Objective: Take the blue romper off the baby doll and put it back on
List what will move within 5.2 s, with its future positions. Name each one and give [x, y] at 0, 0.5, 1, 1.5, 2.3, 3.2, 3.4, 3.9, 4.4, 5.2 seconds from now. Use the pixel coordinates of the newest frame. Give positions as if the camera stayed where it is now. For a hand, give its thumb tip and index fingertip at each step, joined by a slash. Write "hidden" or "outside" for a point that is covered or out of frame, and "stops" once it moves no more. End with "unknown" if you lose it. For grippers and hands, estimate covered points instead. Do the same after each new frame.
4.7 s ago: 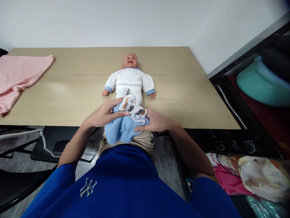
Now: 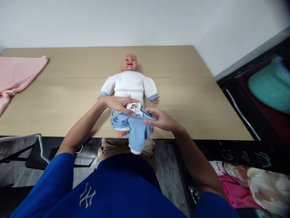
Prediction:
light blue romper with elephant bib: [135, 124] [136, 123] [135, 124] [137, 121] [143, 128] [141, 122] [141, 122] [139, 118] [137, 119] [130, 113]
left hand: [133, 120]/[134, 114] [138, 120]/[140, 119] [134, 124]/[134, 122] [134, 126]/[133, 122] [139, 128]/[137, 123] [138, 124]/[141, 110] [137, 123]/[140, 112] [139, 120]/[138, 118] [141, 119]/[135, 113] [116, 104]/[112, 103]
right hand: [141, 121]/[143, 117] [143, 131]/[140, 129] [143, 132]/[135, 127] [146, 120]/[138, 119] [143, 133]/[144, 127] [145, 126]/[151, 118] [146, 126]/[151, 118] [149, 117]/[149, 115] [148, 115]/[148, 114] [139, 104]/[141, 103]

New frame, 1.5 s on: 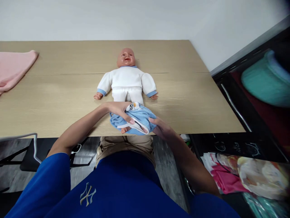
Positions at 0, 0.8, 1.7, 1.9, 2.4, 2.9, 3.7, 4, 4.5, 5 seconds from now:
light blue romper with elephant bib: [137, 118] [142, 125] [140, 119] [140, 119] [138, 115] [137, 116] [128, 110] [130, 107] [130, 109] [129, 99]
left hand: [134, 124]/[133, 120] [138, 125]/[136, 120] [138, 121]/[140, 107] [136, 120]/[139, 109] [139, 117]/[137, 115] [141, 116]/[134, 110] [114, 101]/[110, 101] [120, 99]/[115, 100] [117, 99]/[115, 99] [117, 87]/[113, 91]
right hand: [146, 117]/[138, 117] [142, 130]/[144, 124] [144, 123]/[150, 115] [145, 123]/[150, 115] [148, 114]/[148, 111] [147, 112]/[148, 111] [138, 101]/[140, 100] [141, 94]/[142, 96] [142, 98]/[141, 101] [137, 82]/[139, 85]

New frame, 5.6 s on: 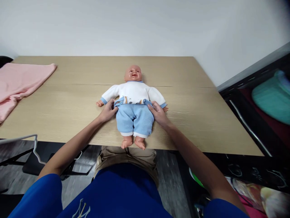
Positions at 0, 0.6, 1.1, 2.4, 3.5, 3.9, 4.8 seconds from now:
light blue romper with elephant bib: [134, 116] [135, 110] [134, 111] [135, 108] stops
left hand: [120, 108]/[117, 105] [124, 97]/[121, 99] [120, 94]/[120, 100] [119, 94]/[120, 95] [117, 90]/[116, 94] [117, 91]/[116, 94] [115, 100]/[115, 98]
right hand: [147, 105]/[147, 106] [142, 96]/[144, 97] [150, 98]/[150, 101] [151, 94]/[148, 94] [154, 93]/[156, 90] [117, 88]/[112, 86] [123, 84]/[116, 83]

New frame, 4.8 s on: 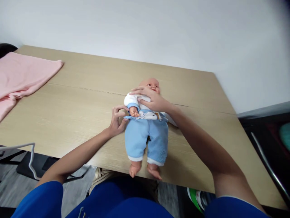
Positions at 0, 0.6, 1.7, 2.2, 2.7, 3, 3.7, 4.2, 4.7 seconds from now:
light blue romper with elephant bib: [146, 131] [144, 130] [146, 126] stops
left hand: [127, 119]/[127, 116] [122, 106]/[121, 106] unknown
right hand: [138, 101]/[130, 97] [137, 106]/[136, 105] [142, 99]/[138, 100] [144, 99]/[140, 98] [145, 100]/[142, 97] [146, 103]/[146, 101] [166, 114]/[168, 105] [181, 118]/[189, 111] [160, 118]/[164, 111]

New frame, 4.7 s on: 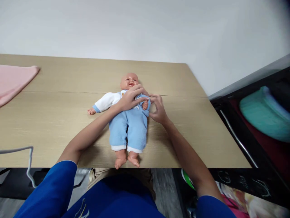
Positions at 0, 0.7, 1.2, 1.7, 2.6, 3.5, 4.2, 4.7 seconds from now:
left hand: [149, 100]/[147, 98] [144, 97]/[142, 97] [141, 93]/[139, 92] [136, 94]/[138, 92] [140, 92]/[138, 90] [113, 106]/[113, 108] [113, 107]/[112, 106] [122, 164]/[116, 143]
right hand: [143, 111]/[145, 103] [151, 99]/[153, 102] unknown

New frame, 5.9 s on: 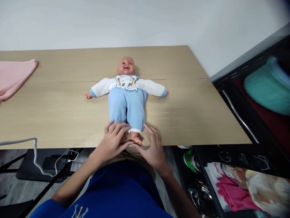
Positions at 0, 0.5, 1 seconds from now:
left hand: [132, 142]/[134, 128] [140, 95]/[139, 86] [144, 84]/[142, 78]
right hand: [134, 142]/[144, 124] [155, 100]/[164, 86] [152, 87]/[161, 72]

